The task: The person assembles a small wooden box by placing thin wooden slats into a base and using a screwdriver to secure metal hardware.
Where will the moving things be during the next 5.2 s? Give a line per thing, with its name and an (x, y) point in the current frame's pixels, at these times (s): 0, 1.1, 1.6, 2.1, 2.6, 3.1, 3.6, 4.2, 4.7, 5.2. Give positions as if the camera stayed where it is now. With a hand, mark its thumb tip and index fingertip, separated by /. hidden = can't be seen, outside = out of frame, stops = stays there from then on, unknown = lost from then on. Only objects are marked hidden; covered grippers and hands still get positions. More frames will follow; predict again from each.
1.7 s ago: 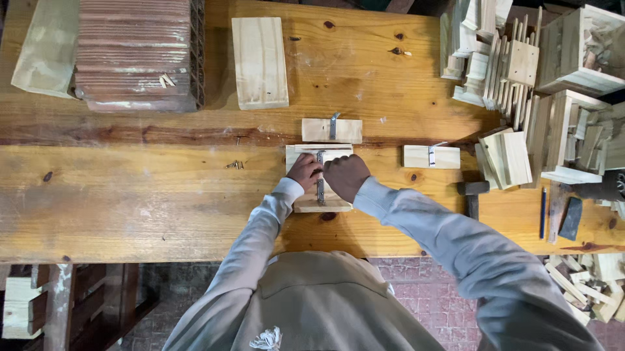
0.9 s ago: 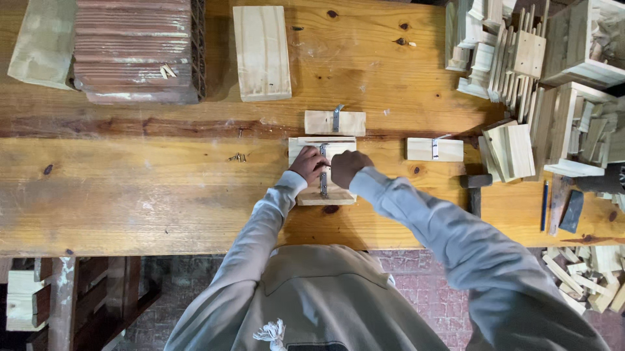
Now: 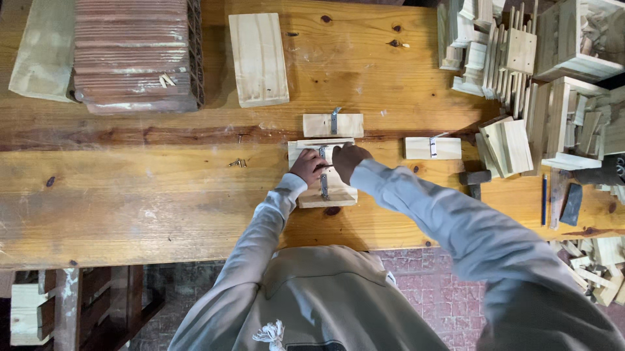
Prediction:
left hand: (324, 169)/(327, 164) (325, 171)/(319, 166) (322, 170)/(321, 163) (324, 167)/(314, 172) (324, 171)/(315, 171) (331, 171)/(316, 170) (325, 168)/(315, 168) (322, 167)/(311, 174) (323, 167)/(314, 173) (322, 168)/(318, 170)
right hand: (331, 148)/(343, 154) (334, 169)/(329, 164) (336, 170)/(338, 173) (315, 161)/(331, 160) (333, 167)/(336, 169) (334, 169)/(334, 161) (326, 169)/(327, 159) (316, 168)/(334, 165) (325, 169)/(329, 175) (329, 166)/(328, 163)

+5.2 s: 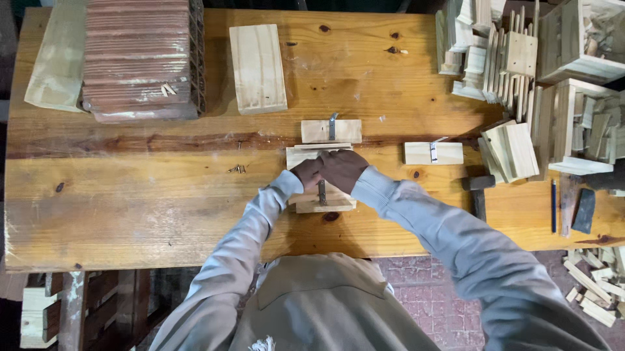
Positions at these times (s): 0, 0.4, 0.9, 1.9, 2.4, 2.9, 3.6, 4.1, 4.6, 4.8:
black and yellow screwdriver: hidden hidden hidden (337, 163) (332, 162) (333, 162) (334, 158) (331, 155) (326, 156) (324, 154)
left hand: (323, 172)/(320, 174) (324, 165)/(314, 173) (322, 170)/(321, 168) (250, 148)/(246, 144) (315, 162)/(318, 159) (320, 160)/(319, 156) (322, 162)/(319, 159) stops
right hand: (328, 169)/(327, 166) (327, 163)/(332, 166) (330, 168)/(335, 163) (342, 168)/(348, 162) (339, 166)/(345, 162) (346, 166)/(343, 161) (350, 164)/(345, 158) (349, 158)/(342, 151) (339, 162)/(339, 160) (335, 162)/(336, 155)

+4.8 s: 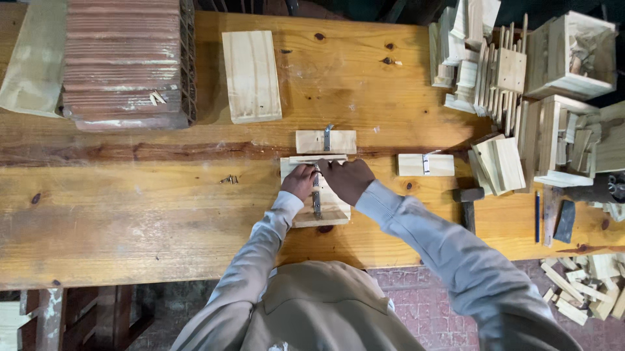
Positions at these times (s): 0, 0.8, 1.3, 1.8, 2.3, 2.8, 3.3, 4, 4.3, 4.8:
left hand: (318, 175)/(315, 172) (316, 174)/(314, 170) (314, 178)/(313, 170) (315, 182)/(317, 143) (309, 175)/(313, 154) stops
right hand: (332, 178)/(332, 170) (332, 176)/(345, 170) (330, 181)/(338, 173) (334, 174)/(338, 173) (334, 181)/(333, 172) (330, 182)/(337, 168) (332, 182)/(330, 164) (326, 173)/(322, 170) (322, 177)/(318, 168) (320, 176)/(317, 155)

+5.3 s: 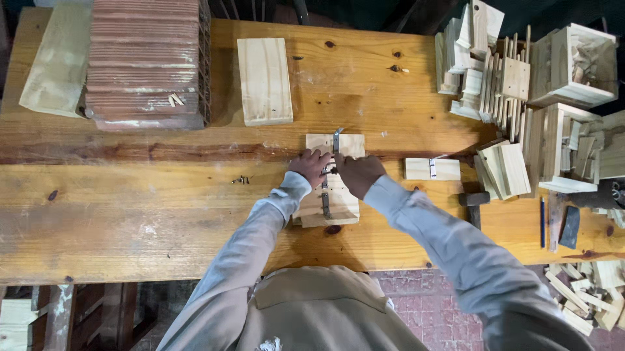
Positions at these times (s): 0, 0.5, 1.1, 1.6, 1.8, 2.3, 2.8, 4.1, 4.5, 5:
right hand: (354, 176)/(344, 157) (333, 175)/(352, 184) (339, 175)/(338, 170) (341, 178)/(340, 173) (344, 175)/(343, 173) (338, 190)/(335, 188) (332, 179)/(346, 181) (343, 176)/(348, 176) (339, 175)/(340, 180) (332, 178)/(343, 182)

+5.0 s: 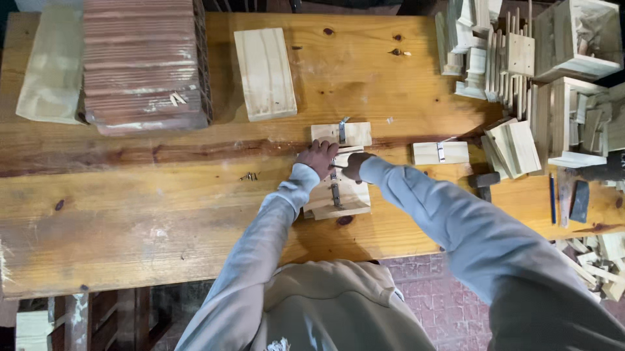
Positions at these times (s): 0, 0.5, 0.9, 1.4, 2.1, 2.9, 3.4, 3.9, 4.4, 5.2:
black and yellow screwdriver: (342, 168) (334, 160) (365, 173) (414, 189) (425, 194) stops
wooden box base with sides and metal brackets: (336, 183) (335, 183) (337, 185) (340, 184) (348, 183) (346, 184) (352, 198) stops
wooden slat with metal bracket: (342, 135) (342, 135) (342, 135) (342, 135) (342, 135) (342, 135) (342, 135) (342, 135) (341, 129) (365, 112)
left hand: (333, 168)/(333, 150) (332, 169)/(333, 150) (331, 168)/(333, 148) (333, 168)/(332, 147) (328, 143)/(320, 149) (316, 167)/(320, 152) (329, 208)/(307, 186) (333, 203)/(307, 186) (335, 146)/(318, 120) (375, 145)/(344, 125)
right hand: (341, 170)/(352, 174) (352, 170)/(353, 172) (366, 172)/(372, 183) (398, 191)/(399, 199) (376, 202)/(369, 214) (378, 191)/(374, 201) (362, 186)/(369, 180) (365, 190)/(363, 183) (365, 188)/(368, 186) (367, 125)/(366, 121)

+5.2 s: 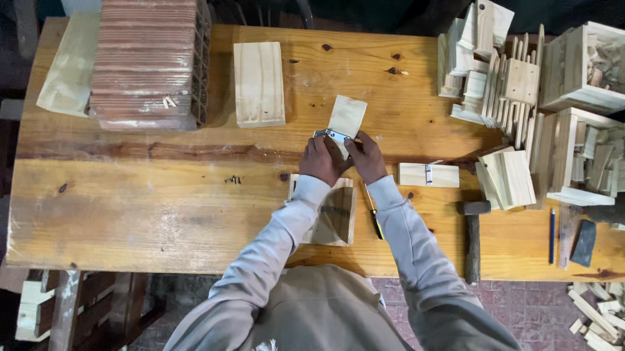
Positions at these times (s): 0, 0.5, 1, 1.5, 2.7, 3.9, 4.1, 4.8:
wooden slat with metal bracket: (343, 128) (326, 152) (321, 180) stops
left hand: (350, 160)/(322, 139) (277, 179)/(274, 175) (302, 212)/(290, 192) (297, 209)/(285, 191) (317, 183)/(317, 184) (318, 186)/(320, 171) (304, 173)/(302, 161) (242, 183)/(235, 181)
right hand: (347, 141)/(348, 137) (337, 159)/(337, 152) (330, 183)/(326, 177) (324, 183)/(323, 177) (322, 229)/(318, 207) (320, 230)/(318, 211) (318, 226)/(317, 209) (310, 228)/(315, 211)

